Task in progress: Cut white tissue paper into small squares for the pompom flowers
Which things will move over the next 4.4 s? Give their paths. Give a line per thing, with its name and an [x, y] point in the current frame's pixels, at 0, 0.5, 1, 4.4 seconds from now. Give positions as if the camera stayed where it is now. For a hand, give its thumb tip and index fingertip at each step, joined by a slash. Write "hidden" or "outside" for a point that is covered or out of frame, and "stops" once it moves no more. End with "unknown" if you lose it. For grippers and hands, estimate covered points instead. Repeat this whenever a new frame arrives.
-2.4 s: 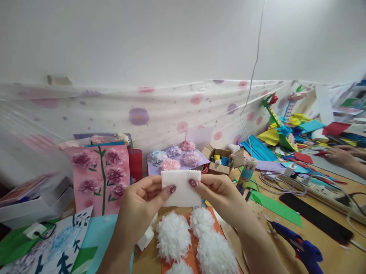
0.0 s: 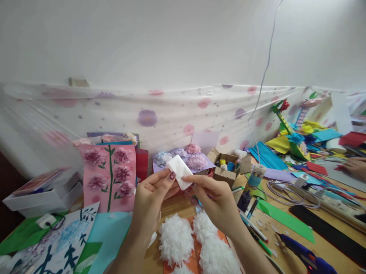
folded white tissue paper: [180, 171] [178, 174] [192, 184] [171, 186]
left hand: [176, 172]/[174, 169] [178, 176]/[175, 174] [180, 189]/[190, 188] [174, 188]/[163, 182]

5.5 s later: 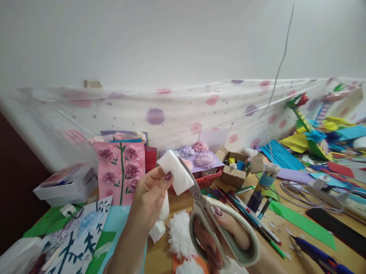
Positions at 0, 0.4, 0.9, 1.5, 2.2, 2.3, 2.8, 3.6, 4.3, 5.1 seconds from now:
folded white tissue paper: [176, 171] [192, 188] [185, 179] [184, 178] [200, 183] [201, 182] [200, 179] [190, 200] [176, 197] [180, 200]
large scissors with pale handles: [205, 208] [215, 209] [239, 227] outside outside stops
left hand: [175, 174]/[176, 167] [195, 187]/[195, 182] [184, 181]/[185, 174] [184, 181]/[183, 175] [194, 184]/[197, 181] [195, 185]/[198, 181] [195, 186]/[199, 181] [184, 173]/[195, 188] [170, 170]/[173, 173] [184, 172]/[181, 173]
right hand: [207, 205]/[200, 233] [223, 203]/[189, 217] [228, 215]/[236, 225] [266, 262]/outside [206, 186]/[199, 195] [207, 184]/[197, 188] [206, 188]/[202, 165] [189, 191]/[185, 199] [173, 218]/[186, 216] [179, 203]/[186, 211]

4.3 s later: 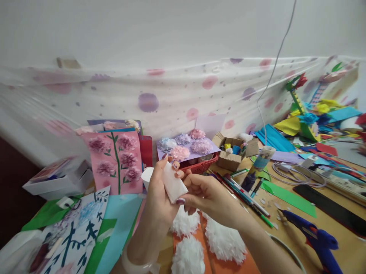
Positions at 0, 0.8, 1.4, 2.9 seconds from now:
folded white tissue paper: [174, 183] [179, 186] [186, 168] [195, 170]
left hand: [167, 157]/[170, 160] [182, 157]/[179, 160] [193, 166]/[189, 159] [189, 170]/[184, 158]
right hand: [172, 203]/[185, 201] [177, 189]/[184, 195] [188, 176]/[189, 185] [200, 174]/[196, 171]

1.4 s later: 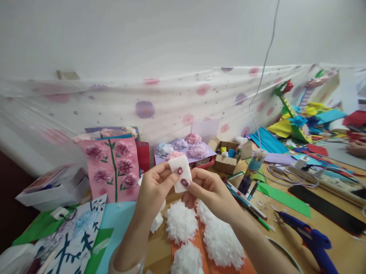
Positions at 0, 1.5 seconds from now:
folded white tissue paper: [181, 174] [189, 175]
right hand: [182, 181]/[184, 190] [193, 179]/[190, 176]

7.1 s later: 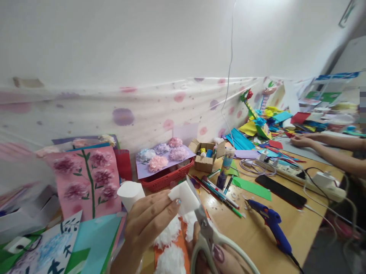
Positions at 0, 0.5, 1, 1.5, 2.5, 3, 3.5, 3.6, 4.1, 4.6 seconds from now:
folded white tissue paper: [185, 198] [152, 183] [189, 234] [181, 255] [124, 245] [128, 243] [125, 249] [128, 244] [127, 259] outside
large scissors with pale handles: hidden [239, 239] [248, 248] stops
left hand: [164, 208]/[177, 207] [152, 190]/[141, 192] [186, 244]/[178, 232] [178, 259]/[169, 240] [120, 250]/[115, 241] [140, 240]/[131, 223] [127, 249]/[129, 244] [127, 250]/[130, 246] [123, 269]/[133, 261] outside

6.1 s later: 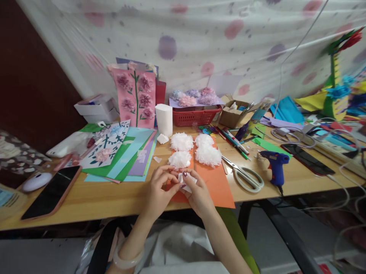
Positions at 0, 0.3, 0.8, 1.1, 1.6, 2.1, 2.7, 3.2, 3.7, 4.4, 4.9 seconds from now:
folded white tissue paper: [186, 181] [184, 182] [176, 183] [173, 184] [172, 184] [172, 187] [170, 183] [172, 185] [172, 181] [171, 182] [168, 182]
left hand: [179, 180]/[178, 184] [178, 182]/[174, 185] [173, 176]/[164, 181] [173, 176]/[168, 178] [170, 183]/[170, 180] [170, 186]/[170, 186] [173, 185]/[168, 181] [172, 185]/[167, 175] [169, 182]/[172, 184] [166, 179]/[167, 184] [161, 175]/[161, 180]
right hand: [183, 173]/[183, 173] [183, 173]/[183, 173] [174, 182]/[175, 181] [173, 182]/[174, 191] [173, 184]/[172, 191] [174, 185]/[173, 196] [174, 184]/[174, 194] [173, 183]/[172, 190] [172, 183]/[172, 190] [172, 185]/[171, 191] [172, 186]/[172, 192]

